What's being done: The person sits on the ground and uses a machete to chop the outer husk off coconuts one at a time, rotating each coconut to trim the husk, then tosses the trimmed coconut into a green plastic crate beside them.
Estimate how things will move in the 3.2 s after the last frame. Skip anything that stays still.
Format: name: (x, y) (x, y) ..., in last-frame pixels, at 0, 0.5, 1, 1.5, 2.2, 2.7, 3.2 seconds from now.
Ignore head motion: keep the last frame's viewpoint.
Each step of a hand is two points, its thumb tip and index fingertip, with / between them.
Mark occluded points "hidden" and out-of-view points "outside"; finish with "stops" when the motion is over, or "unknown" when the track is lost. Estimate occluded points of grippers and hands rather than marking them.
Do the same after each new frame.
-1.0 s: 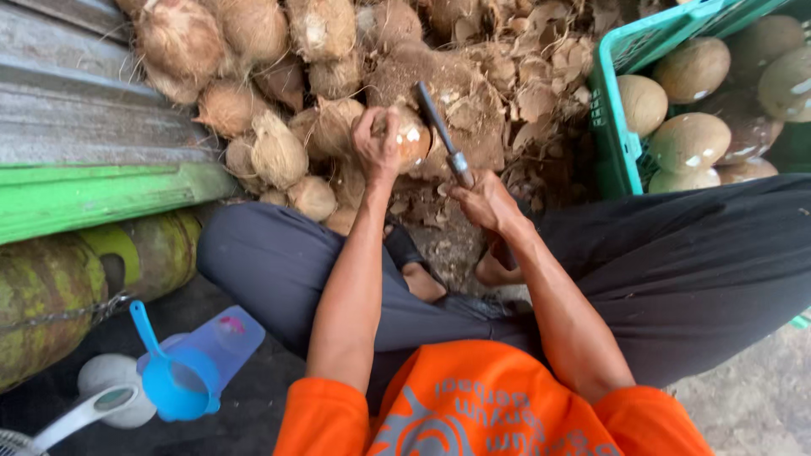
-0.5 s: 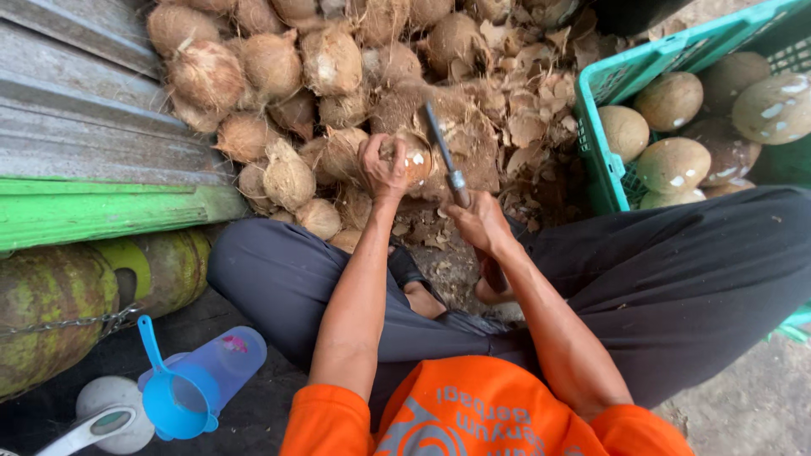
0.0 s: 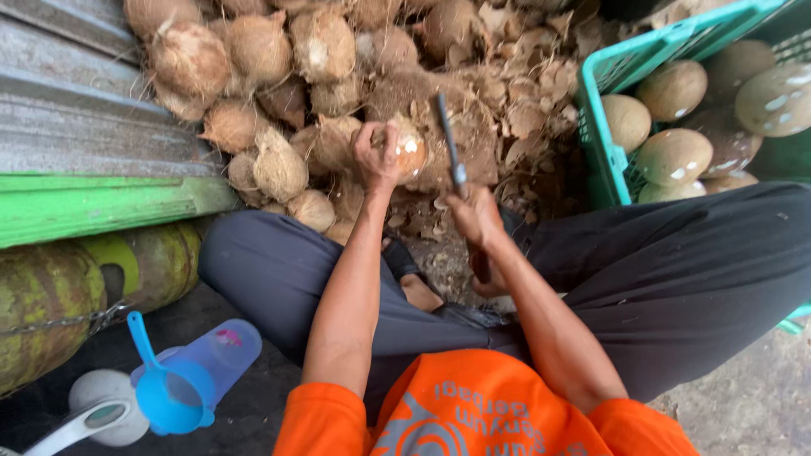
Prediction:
machete with wooden handle: (457, 171) (454, 179) (461, 160) (439, 170) (462, 173) (478, 150) (460, 163)
left hand: (393, 120)/(387, 129) (392, 122)/(384, 127) (378, 124)/(365, 119) (385, 117)/(375, 121) (417, 134)/(367, 114) (399, 110)/(385, 118) (411, 133)/(388, 117)
right hand: (448, 195)/(457, 207) (447, 205)/(457, 216) (448, 181)/(454, 191) (436, 190)/(450, 202) (462, 199)/(469, 206) (463, 175)/(473, 193) (443, 183)/(455, 200)

